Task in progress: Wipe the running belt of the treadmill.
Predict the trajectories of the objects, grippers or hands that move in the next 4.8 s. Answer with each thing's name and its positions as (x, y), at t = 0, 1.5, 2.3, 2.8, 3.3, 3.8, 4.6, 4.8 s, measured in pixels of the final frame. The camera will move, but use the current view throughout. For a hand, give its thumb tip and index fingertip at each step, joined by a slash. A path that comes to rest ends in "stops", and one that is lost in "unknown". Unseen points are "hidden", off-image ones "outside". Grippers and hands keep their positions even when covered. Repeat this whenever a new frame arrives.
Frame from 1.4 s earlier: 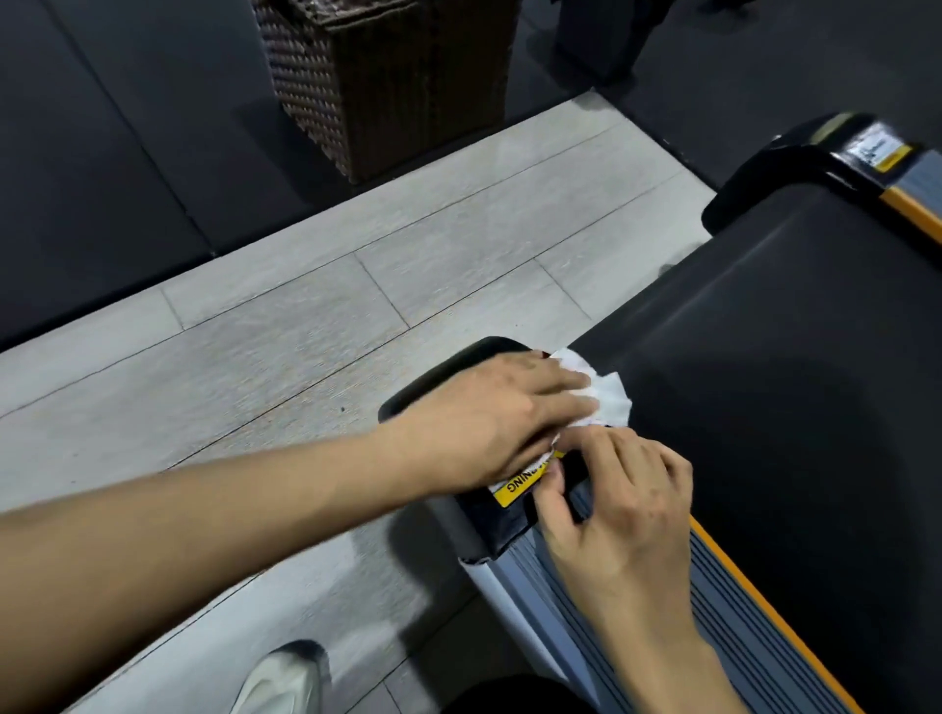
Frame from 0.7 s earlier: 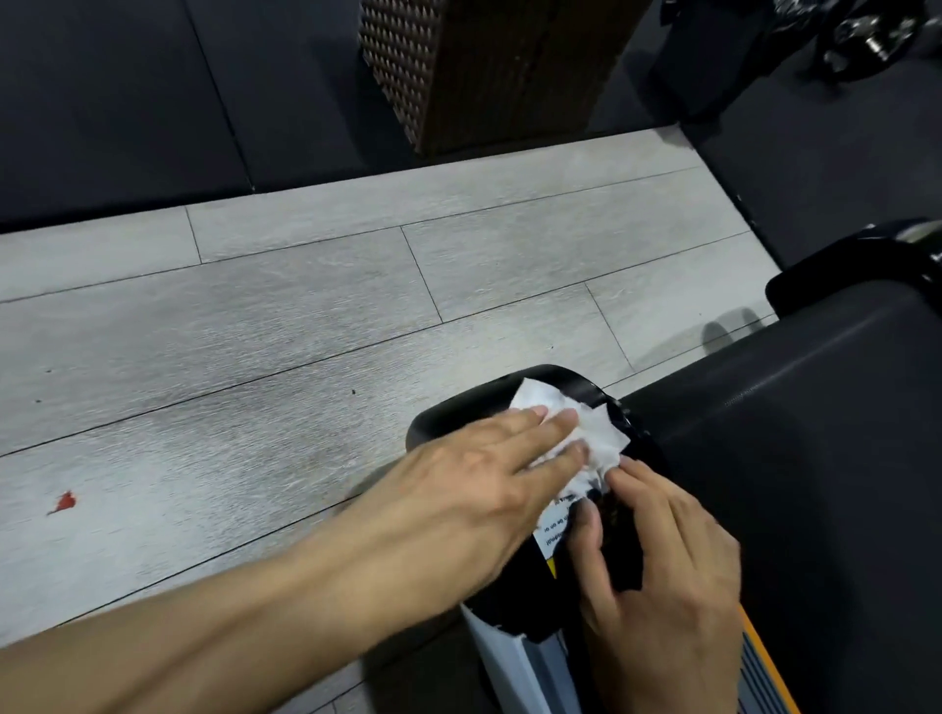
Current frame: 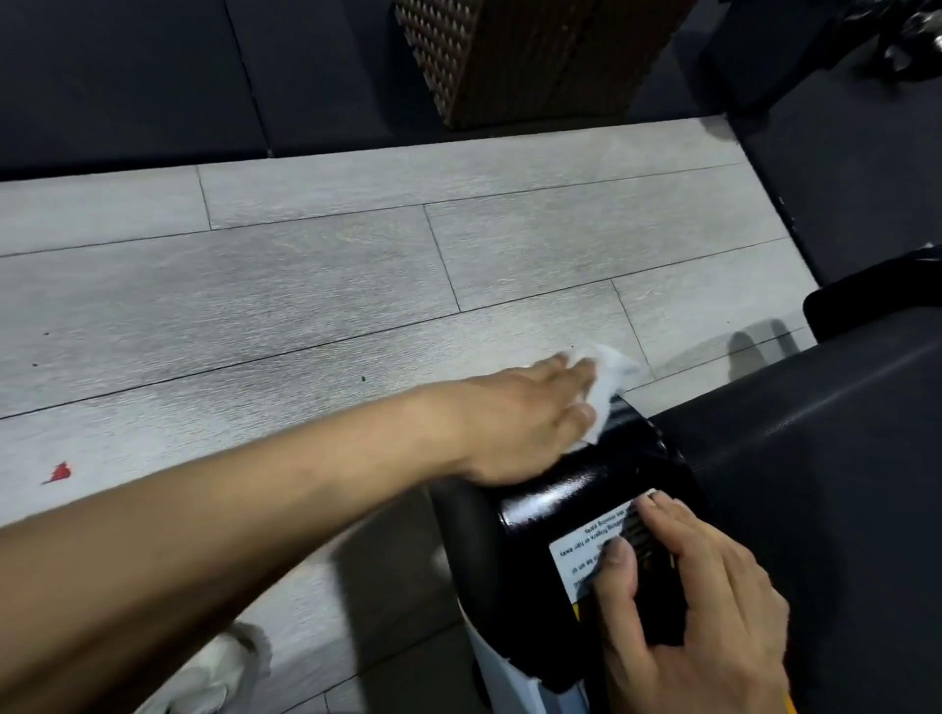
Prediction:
white cleaning wipe: (603, 386) (470, 410) (434, 487) (474, 561) (440, 459) (501, 461) (558, 375) (588, 396)
left hand: (585, 409)/(589, 354) (466, 410)/(466, 385) (442, 490)/(460, 480) (491, 588)/(456, 537) (450, 490)/(421, 445) (532, 508)/(503, 419) (526, 403)/(530, 427) (494, 410)/(503, 437)
right hand: (623, 541)/(632, 512) (632, 552)/(648, 519) (633, 548)/(658, 517) (638, 552)/(656, 519) (638, 552)/(663, 521) (641, 546)/(664, 517) (675, 553)/(667, 568) (669, 557)/(665, 571)

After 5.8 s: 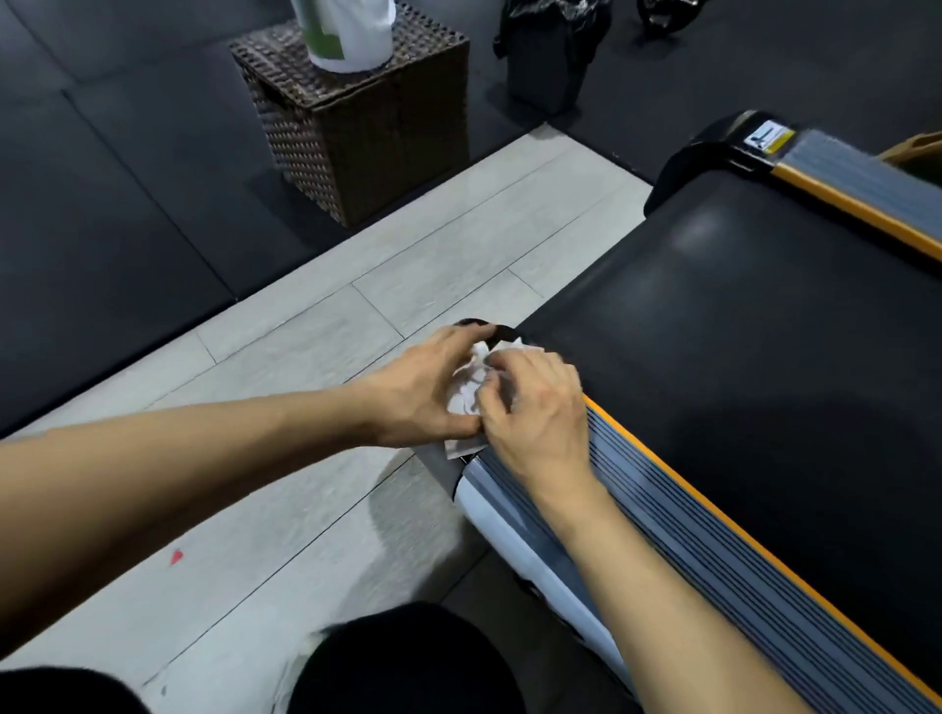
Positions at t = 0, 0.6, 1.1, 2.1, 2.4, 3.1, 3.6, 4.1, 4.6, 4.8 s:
white cleaning wipe: (477, 380) (693, 425) outside hidden hidden hidden hidden outside outside outside
left hand: (489, 426)/(497, 335) (646, 412)/(674, 379) outside outside outside outside outside outside outside outside
right hand: (492, 376)/(493, 368) (716, 444)/(708, 422) outside unknown

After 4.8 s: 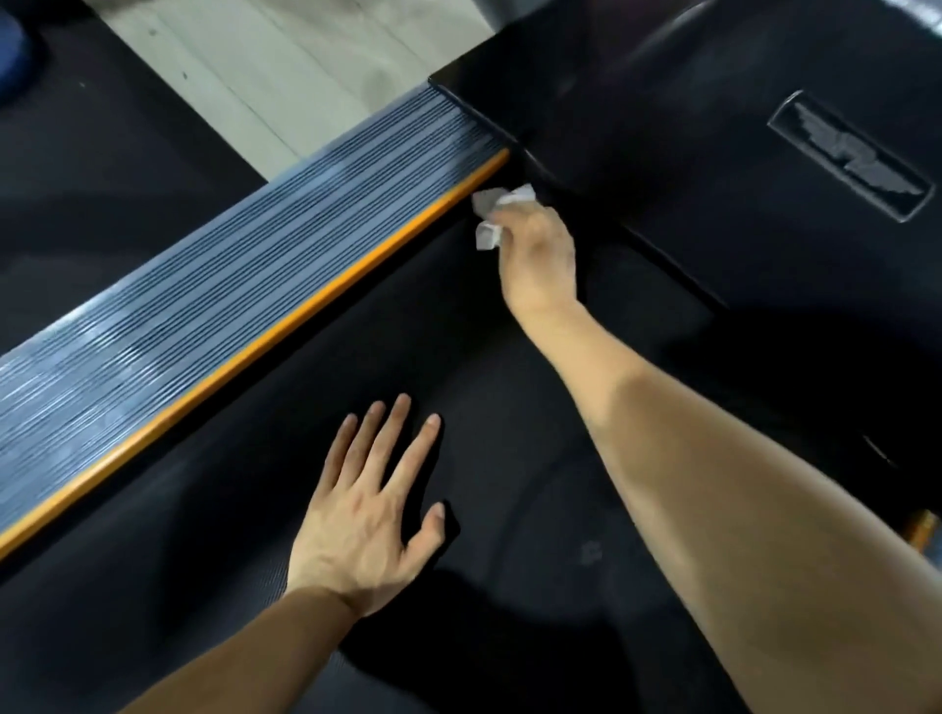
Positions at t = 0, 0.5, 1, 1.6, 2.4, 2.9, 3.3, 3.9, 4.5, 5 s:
white cleaning wipe: (499, 212) (540, 226) (588, 263) (511, 397) (701, 427) (744, 460) (844, 475) (689, 591) (552, 644) (422, 640)
left hand: (439, 500)/(427, 418) (441, 498)/(429, 414) (441, 497)/(428, 415) (443, 498)/(433, 416) (443, 502)/(426, 421) (557, 677)/(555, 583) (559, 680)/(555, 583) (556, 677)/(552, 581) (489, 690)/(469, 597) (335, 661)/(297, 572)
right hand: (503, 235)/(496, 237) (552, 251)/(529, 245) (594, 287)/(568, 286) (534, 417)/(519, 422) (691, 453)/(684, 458) (719, 497)/(734, 510) (850, 492)/(833, 503) (709, 631)/(682, 617) (559, 694)/(527, 666) (428, 683)/(398, 657)

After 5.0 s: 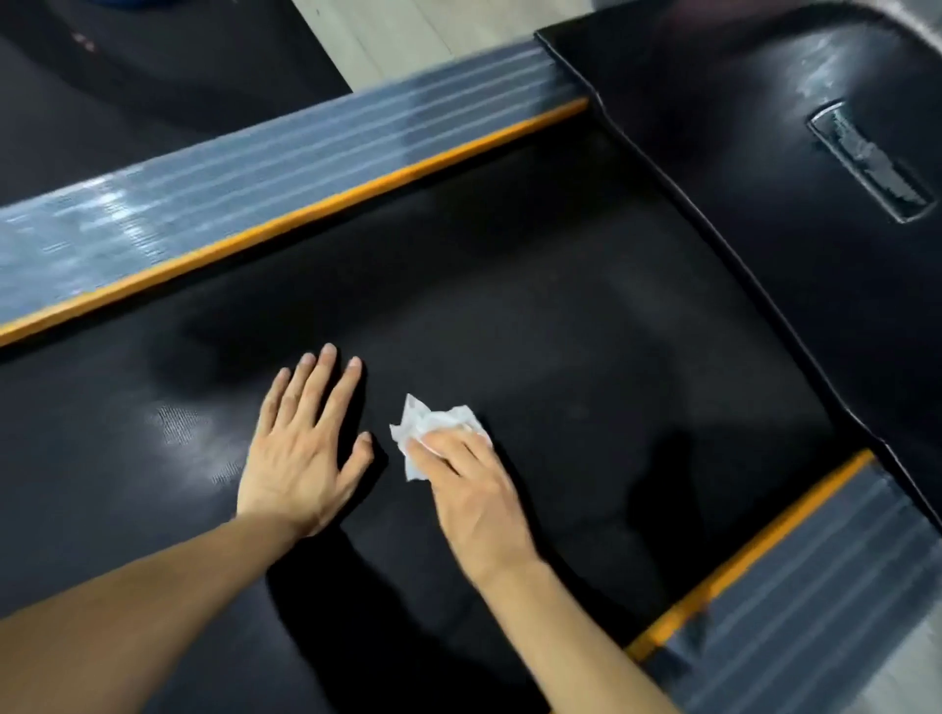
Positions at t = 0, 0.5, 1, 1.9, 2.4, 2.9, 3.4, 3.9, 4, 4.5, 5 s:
white cleaning wipe: (434, 431) (373, 297) (332, 249) (444, 223) (522, 176) (350, 270) (355, 292) (422, 197) (420, 200) (408, 330) (466, 302)
right hand: (432, 462)/(413, 438) (371, 321)/(357, 311) (333, 297)/(316, 291) (459, 237)/(445, 227) (549, 186)/(535, 163) (374, 293)/(341, 280) (366, 306)/(356, 298) (449, 205)/(427, 197) (449, 214)/(424, 200) (447, 337)/(414, 338) (475, 303)/(480, 325)

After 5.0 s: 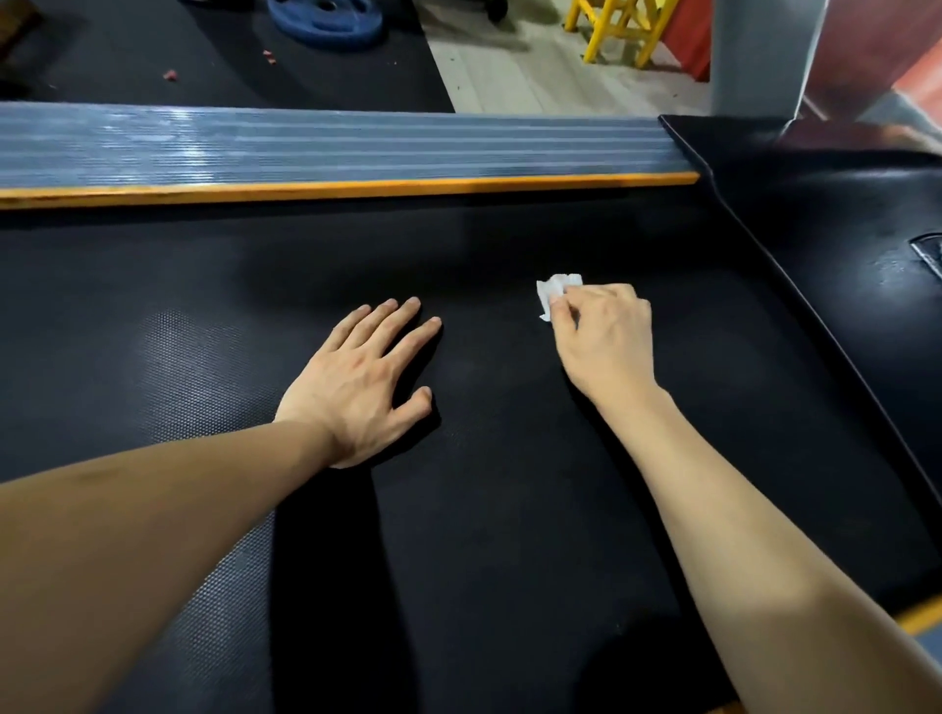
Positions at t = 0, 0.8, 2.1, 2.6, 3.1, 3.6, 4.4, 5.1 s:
white cleaning wipe: (558, 294) (587, 302) (499, 446) (523, 560) (566, 633) (450, 712) (514, 570) (372, 303)
left hand: (428, 384)/(432, 315) (429, 384)/(431, 315) (426, 379)/(431, 317) (415, 406)/(391, 354) (405, 602)/(394, 496) (404, 599)/(390, 493) (386, 586)/(362, 496) (296, 657)/(250, 555)
right hand: (569, 295)/(563, 323) (605, 336)/(594, 331) (538, 472)/(521, 453) (537, 596)/(518, 577) (597, 670)/(563, 642) outside (523, 588)/(503, 563) (397, 326)/(378, 307)

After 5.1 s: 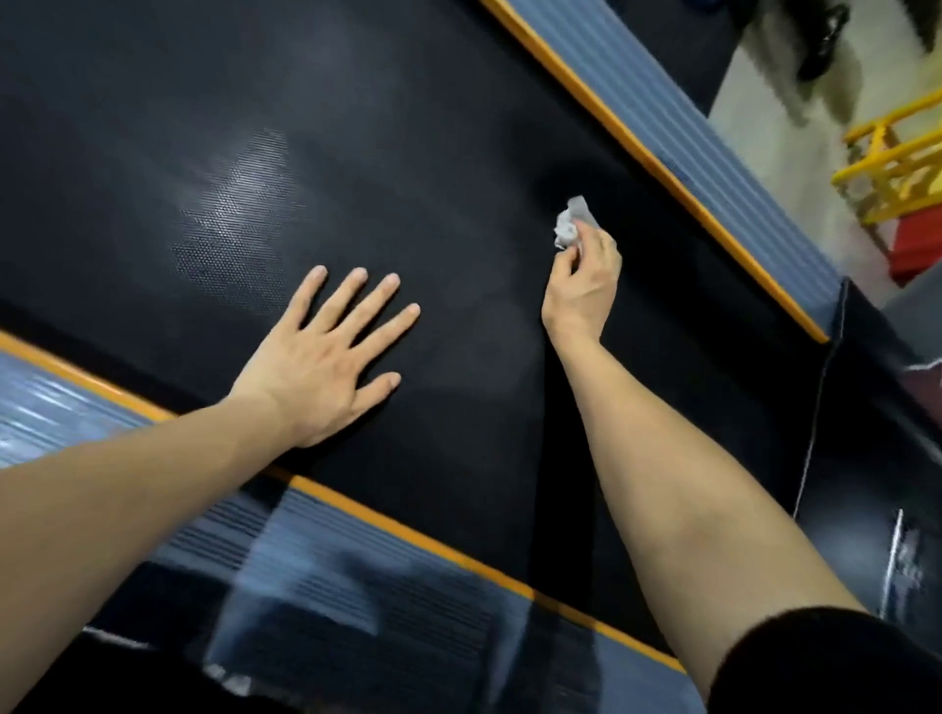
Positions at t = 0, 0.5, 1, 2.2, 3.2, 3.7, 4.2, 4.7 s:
white cleaning wipe: (574, 225) (573, 220) (495, 314) (589, 260) (457, 336) (369, 386) (308, 402) (371, 273)
left hand: (396, 374)/(409, 302) (386, 415)/(381, 324) (392, 407)/(383, 325) (396, 408)/(385, 324) (219, 379)/(174, 278) (224, 378)/(180, 278) stops
right hand: (575, 254)/(573, 231) (584, 254)/(580, 227) (514, 327)/(499, 330) (612, 282)/(597, 267) unknown

